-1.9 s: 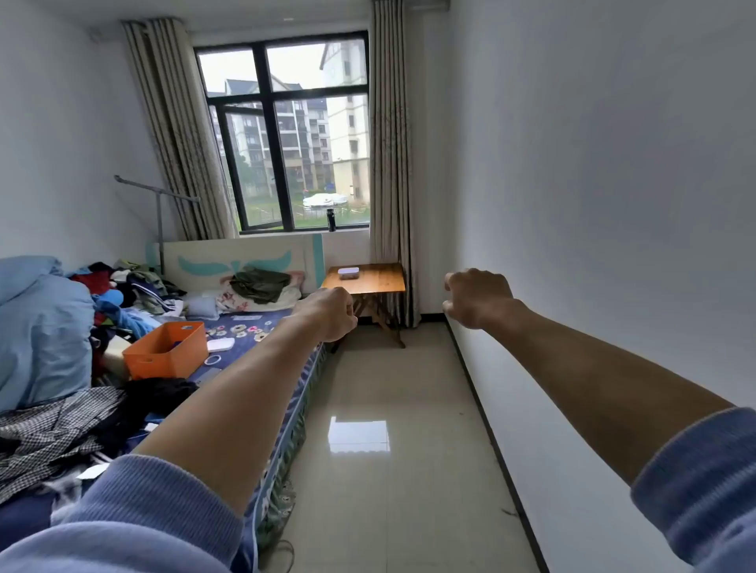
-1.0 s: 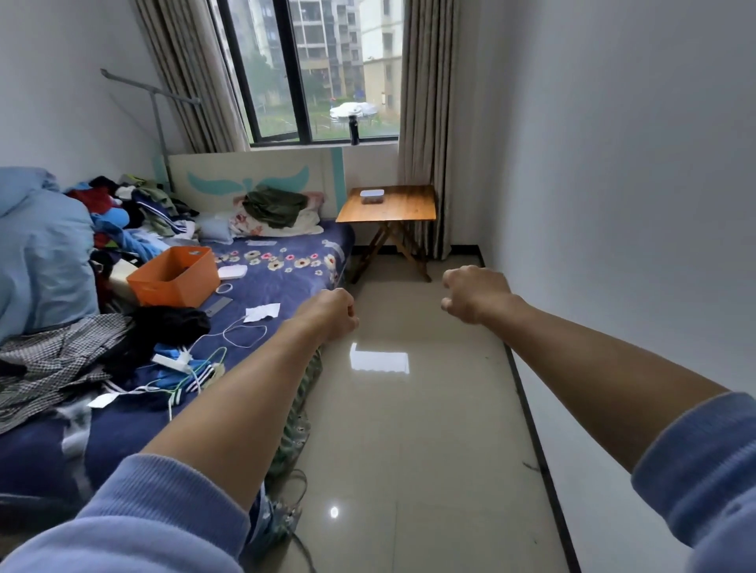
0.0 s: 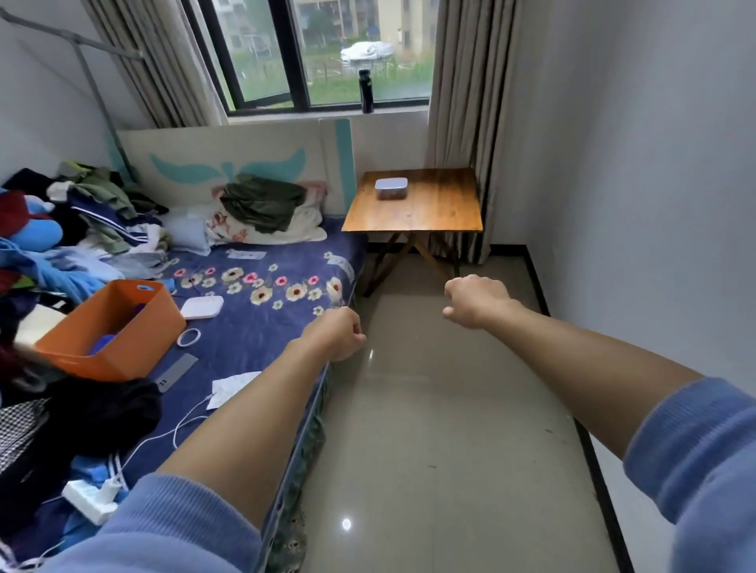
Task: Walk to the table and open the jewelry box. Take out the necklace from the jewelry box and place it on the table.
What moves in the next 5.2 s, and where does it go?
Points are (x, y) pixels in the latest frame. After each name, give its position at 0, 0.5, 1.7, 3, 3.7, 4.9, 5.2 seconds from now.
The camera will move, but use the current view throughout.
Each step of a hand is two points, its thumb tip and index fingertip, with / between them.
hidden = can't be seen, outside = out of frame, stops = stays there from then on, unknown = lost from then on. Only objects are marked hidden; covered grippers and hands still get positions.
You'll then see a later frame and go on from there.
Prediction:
left hand: (361, 335)/(357, 341) (341, 229)/(339, 232) (368, 176)/(367, 178) (373, 179)/(376, 182) (376, 186)/(376, 189) stops
right hand: (445, 305)/(450, 298) (405, 224)/(410, 222) (398, 178)/(403, 177) (392, 191)/(395, 183) (404, 173)/(411, 171) (402, 184)/(401, 187) (402, 185)/(401, 187)

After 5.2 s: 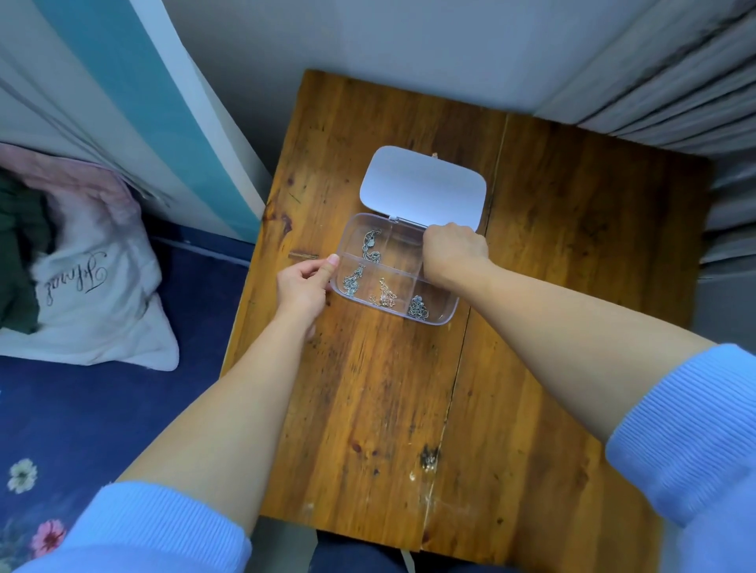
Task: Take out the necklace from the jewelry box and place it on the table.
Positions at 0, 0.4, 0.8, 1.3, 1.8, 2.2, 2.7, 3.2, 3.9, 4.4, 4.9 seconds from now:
gold necklace with green pendant: hidden hidden (459, 260) (487, 288) (514, 284) (457, 277) (307, 352) (271, 388) (269, 397) stops
left hand: (335, 254)/(335, 260) (337, 255)/(338, 262) (334, 253)/(328, 255) (471, 280)/(477, 251) (475, 271)/(473, 275) (421, 226)/(422, 262) (273, 280)/(279, 279) (282, 316)/(289, 318) (309, 273)/(306, 280) (335, 268)/(327, 282) (337, 268)/(329, 280)
right hand: (440, 250)/(434, 243) (429, 257)/(432, 251) (472, 259)/(467, 259) (515, 276)/(505, 267) (560, 292)/(552, 285) (510, 321)/(500, 316) (327, 419)/(327, 419) (249, 457)/(251, 463) (365, 315)/(373, 324) (380, 242)/(379, 245) (376, 239)/(370, 239)

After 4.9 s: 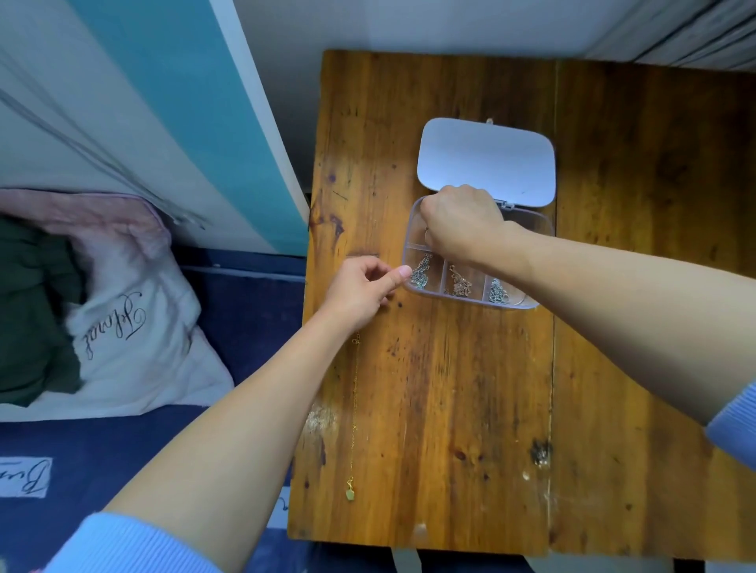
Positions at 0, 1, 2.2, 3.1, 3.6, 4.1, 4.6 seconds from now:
silver necklace with round pale pendant: (433, 236) (432, 240) (491, 237) (474, 273) (392, 407) (389, 410) (391, 413)
left hand: (409, 264)/(398, 279) (409, 264)/(399, 280) (474, 229)/(467, 210) (414, 222)/(420, 246) (388, 319)/(388, 321) (401, 320)/(391, 318) (408, 264)/(390, 290)
right hand: (442, 225)/(437, 226) (438, 227)/(427, 223) (534, 238)/(523, 232) (533, 325)/(535, 323) (399, 488)/(402, 499) (389, 473)/(399, 480) (429, 262)/(427, 255)

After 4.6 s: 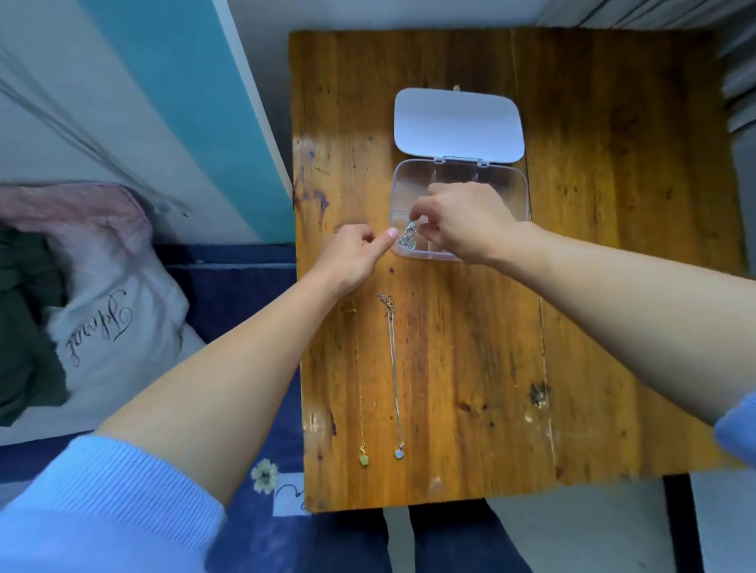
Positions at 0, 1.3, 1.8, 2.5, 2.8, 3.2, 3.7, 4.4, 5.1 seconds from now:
thin silver necklace with small pendant: (408, 236) (408, 236) (417, 236) (455, 230) (467, 229) (484, 211) (453, 234) (436, 372) (438, 375)
left hand: (396, 225)/(381, 255) (395, 226)/(384, 255) (395, 225)/(385, 256) (442, 226)/(439, 217) (450, 232)/(446, 232) (456, 202)/(456, 209) (397, 184)/(403, 194) (422, 299)/(418, 306) (409, 237)/(395, 255)
right hand: (416, 222)/(412, 217) (423, 224)/(428, 221) (431, 221)/(440, 228) (482, 228)/(477, 220) (491, 225)/(489, 220) (514, 212)/(509, 213) (507, 262)/(506, 256) (451, 441)/(459, 448) (491, 332)/(499, 336)

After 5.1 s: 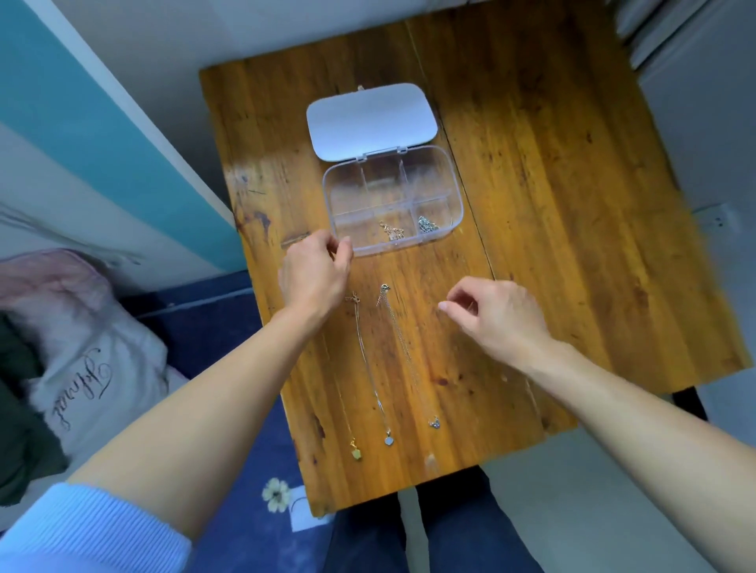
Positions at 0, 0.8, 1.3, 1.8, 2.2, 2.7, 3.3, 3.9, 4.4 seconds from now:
rose gold necklace with sparkly pendant: (392, 233) (389, 229) (387, 227) (391, 228) (412, 227) (455, 224) (468, 226) (465, 228) (454, 329)
left hand: (345, 234)/(338, 254) (340, 232)/(338, 259) (341, 232)/(338, 260) (341, 231)/(336, 261) (350, 229)/(334, 223) (439, 233)/(438, 218) (445, 222)/(436, 224) (402, 166)/(406, 198) (411, 263)/(415, 261)
right hand: (442, 304)/(452, 307) (383, 230)/(389, 229) (393, 222)/(389, 222) (383, 222)/(395, 215) (448, 220)/(445, 220) (480, 232)/(477, 226) (503, 227)/(500, 224) (509, 267)/(502, 264) (488, 394)/(491, 387)

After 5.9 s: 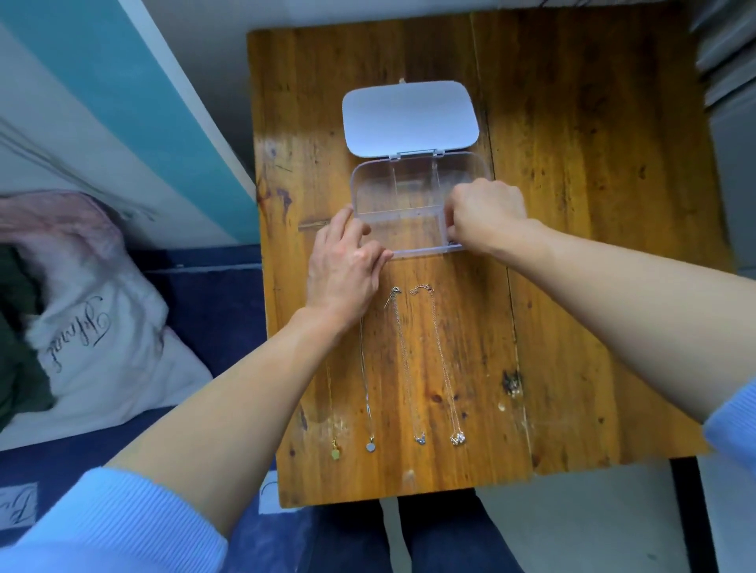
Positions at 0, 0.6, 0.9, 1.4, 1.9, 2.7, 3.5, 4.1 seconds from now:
silver chain necklace: hidden (466, 235) (491, 238) (519, 236) (504, 264) (507, 325) (486, 351) (479, 340)
left hand: (386, 250)/(374, 259) (388, 249)/(377, 247) (472, 246)/(470, 221) (494, 229)/(478, 235) (462, 240)/(454, 252) (462, 285)/(459, 280) (451, 272)/(459, 279) (442, 250)/(431, 241)
right hand: (453, 216)/(453, 214) (491, 231)/(496, 221) (531, 241)/(528, 235) (551, 242)/(543, 237) (553, 279)/(547, 274) (526, 383)/(526, 380) (496, 420)/(501, 429) (490, 387)/(498, 383)

